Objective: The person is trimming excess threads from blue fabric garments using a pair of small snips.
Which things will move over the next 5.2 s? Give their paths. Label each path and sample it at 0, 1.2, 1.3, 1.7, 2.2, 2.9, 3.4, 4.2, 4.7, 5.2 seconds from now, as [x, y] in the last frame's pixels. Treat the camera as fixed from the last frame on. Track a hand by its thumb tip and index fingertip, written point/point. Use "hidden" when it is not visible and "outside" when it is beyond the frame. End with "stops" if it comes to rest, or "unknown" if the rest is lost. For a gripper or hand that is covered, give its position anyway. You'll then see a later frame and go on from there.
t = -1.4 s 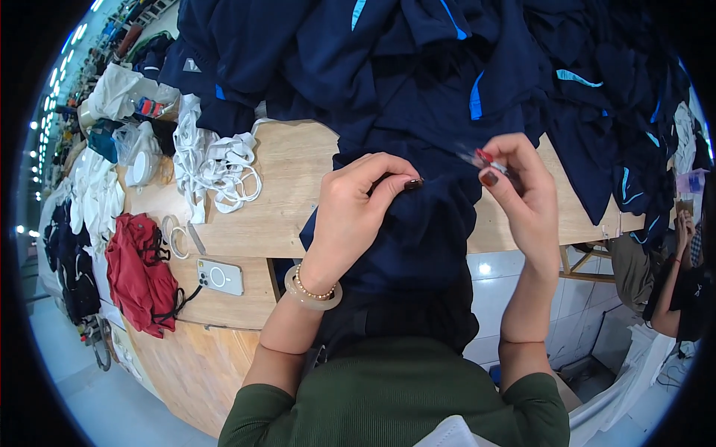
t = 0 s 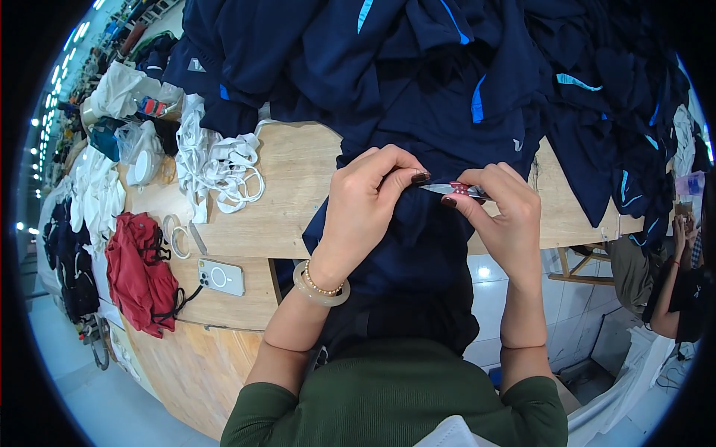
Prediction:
small red-handled thread snips: [456, 189] [404, 178] [424, 159] [453, 178] [460, 175] [459, 112] [420, 167] [403, 160] [449, 130] [456, 118]
navy blue track pants: [408, 226] [400, 228] [399, 228] [400, 224] [406, 221] [404, 220] [398, 222] [399, 220] [391, 217] [392, 221]
left hand: [407, 170]/[411, 172] [384, 240]/[375, 225] [385, 229]/[374, 203] [391, 217]/[379, 163] [392, 214]/[391, 163] [372, 181]/[375, 177] [358, 168]/[367, 163] [358, 164]/[366, 162] [281, 149]/[307, 148] [383, 210]/[382, 196]
right hand: [449, 199]/[466, 185] [390, 181]/[389, 183] [400, 166]/[398, 169] [426, 175]/[424, 154] [426, 163]/[430, 162] [439, 117]/[454, 125] [430, 175]/[424, 156] [415, 163]/[412, 149] [427, 142]/[423, 136] [434, 144]/[438, 150]

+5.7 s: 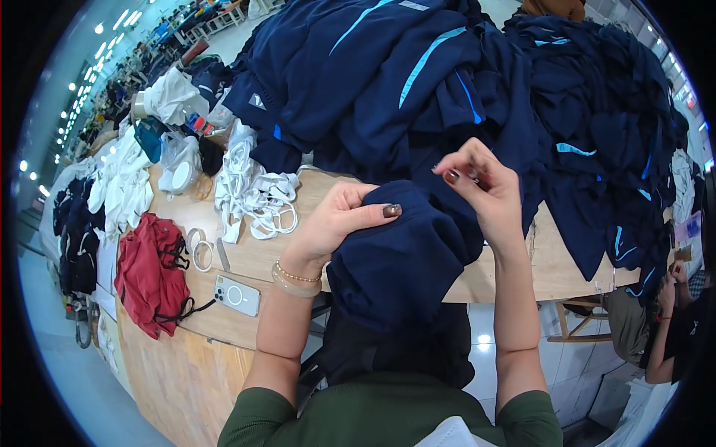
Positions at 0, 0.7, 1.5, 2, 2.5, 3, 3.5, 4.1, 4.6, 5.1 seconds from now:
small red-handled thread snips: [475, 179] [469, 200] [439, 238] [468, 189] [431, 226] [454, 204] [475, 208] [516, 200] [492, 184] [605, 132]
navy blue track pants: [403, 251] [397, 253] [399, 258] [406, 249] [405, 268] [406, 270] [410, 265] [412, 259] [415, 260] [405, 224]
left hand: [390, 213]/[408, 208] [389, 198]/[409, 206] [401, 197]/[412, 210] [402, 194]/[419, 204] [391, 231]/[392, 229] [378, 233]/[380, 220] [395, 228]/[392, 215] [359, 191]/[400, 193] [376, 196]/[412, 188] [280, 203]/[289, 186]
right hand: [441, 176]/[437, 166] [436, 218]/[431, 196] [421, 208]/[424, 202] [446, 189]/[452, 190] [413, 226]/[417, 223] [430, 207]/[428, 215] [440, 214]/[438, 187] [483, 193]/[477, 198] [452, 182]/[447, 196] [569, 159]/[555, 161]

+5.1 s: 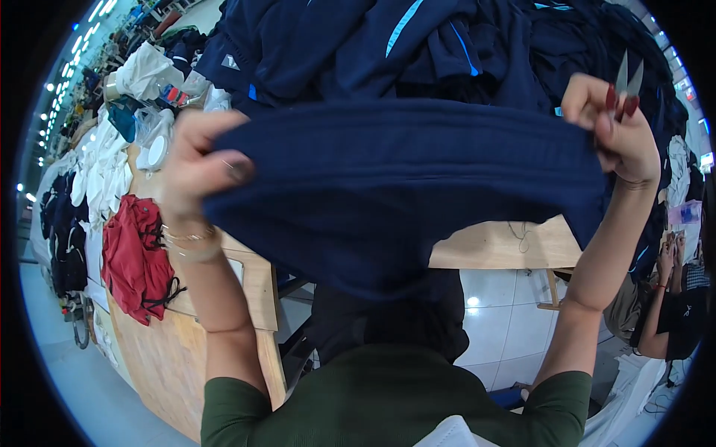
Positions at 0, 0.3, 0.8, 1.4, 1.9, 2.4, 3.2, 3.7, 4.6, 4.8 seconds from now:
small red-handled thread snips: [623, 98] [632, 122] [559, 160] [476, 200] [495, 199] [440, 230] [514, 203] [465, 219] [456, 211] [455, 209]
navy blue track pants: [397, 184] [397, 192] [391, 207] [395, 209] [403, 210] [400, 204] [398, 215] [403, 224] stops
left hand: [248, 166]/[259, 147] [222, 195]/[247, 156] [300, 202]/[323, 190] [370, 210]/[382, 209] [369, 210]/[389, 214] [371, 190]/[410, 190] [396, 236]/[389, 259] [367, 179]/[371, 183] [409, 216]/[406, 207] [386, 185]/[385, 184]
right hand: [584, 120]/[566, 122] [603, 138]/[595, 125] [503, 201]/[486, 190] [477, 201]/[469, 153] [484, 203]/[479, 194] [433, 217]/[430, 190] [495, 189]/[483, 192] [448, 210]/[447, 208] [438, 209]/[441, 208] [440, 206]/[441, 206]

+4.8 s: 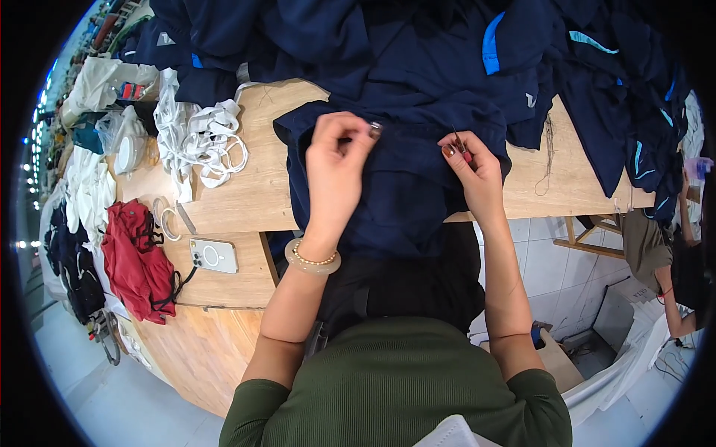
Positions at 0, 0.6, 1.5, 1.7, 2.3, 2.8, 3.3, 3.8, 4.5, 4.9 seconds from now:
small red-handled thread snips: [462, 150] [464, 146] [463, 141] [465, 152] [448, 173] [443, 165] [435, 167] [442, 164] [467, 149] [468, 155]
navy blue track pants: [398, 177] [404, 182] [408, 182] [405, 183] [403, 186] [401, 185] [402, 180] [410, 187] [405, 185] [400, 185]
left hand: [370, 130]/[369, 129] [408, 166]/[404, 153] [394, 158]/[394, 154] [391, 154]/[393, 150] [394, 149]/[395, 148] [395, 149]/[395, 146] [388, 149]/[392, 149] [392, 173]/[390, 161] [403, 176]/[400, 158] [389, 151]/[386, 148]
right hand: [443, 147]/[444, 148] [444, 148]/[445, 148] [454, 149]/[458, 136] [455, 160]/[465, 147] [444, 179]/[457, 172] [441, 176]/[454, 165] [426, 169]/[437, 160] [434, 173]/[449, 165] [465, 157]/[468, 145] [460, 168]/[467, 152]

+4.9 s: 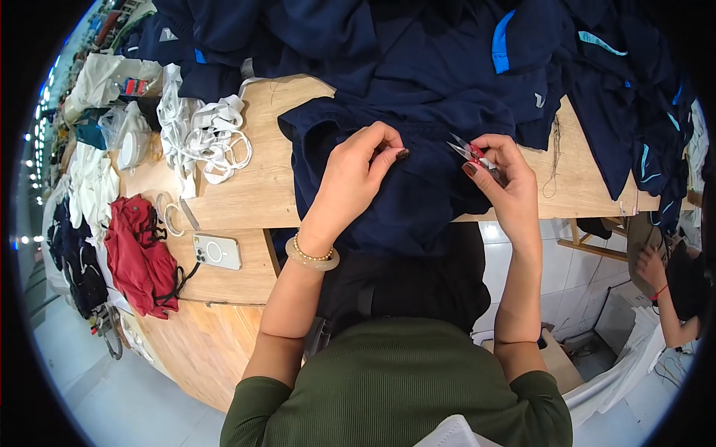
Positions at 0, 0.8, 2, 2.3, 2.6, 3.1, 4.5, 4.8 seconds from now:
small red-handled thread snips: [474, 155] [462, 180] [448, 172] [452, 176] [447, 178] [450, 175] [442, 167] [448, 168]
left hand: [395, 150]/[392, 146] [404, 151]/[404, 148] [399, 148]/[398, 145] [399, 169]/[396, 158] [390, 164]/[388, 159] [395, 151]/[396, 150] stops
right hand: [466, 168]/[474, 152] [455, 185]/[465, 175] [442, 177]/[455, 171] [446, 181]/[458, 173] [442, 186]/[453, 174] [452, 186]/[453, 165] [436, 171]/[444, 163] [441, 172]/[450, 165]

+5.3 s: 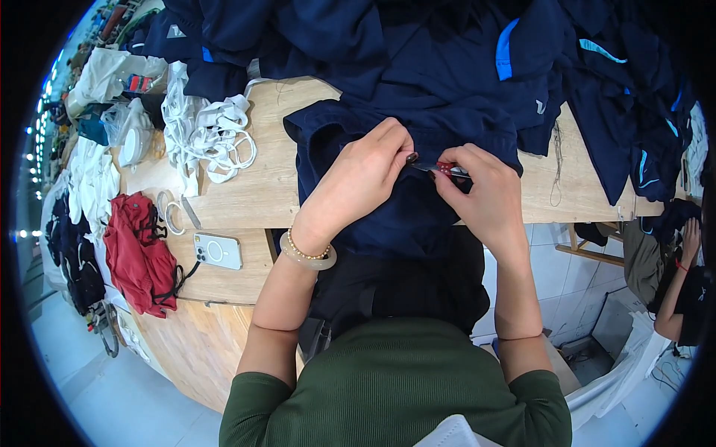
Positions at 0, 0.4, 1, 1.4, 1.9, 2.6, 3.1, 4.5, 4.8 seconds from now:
small red-handled thread snips: [444, 169] [443, 169] [445, 165] [486, 158] [452, 158] [455, 160] [452, 161] [458, 158] [404, 148]
navy blue track pants: [407, 190] [407, 190] [406, 188] [410, 177] [403, 183] [406, 187] [399, 182] [420, 183] [410, 193]
right hand: [441, 173]/[449, 165] [439, 175]/[448, 166] [444, 170]/[450, 162] [456, 156]/[468, 142] [435, 163]/[431, 154] [437, 164]/[428, 155] [434, 163]/[428, 156] [436, 164]/[431, 155] [396, 156]/[398, 148]

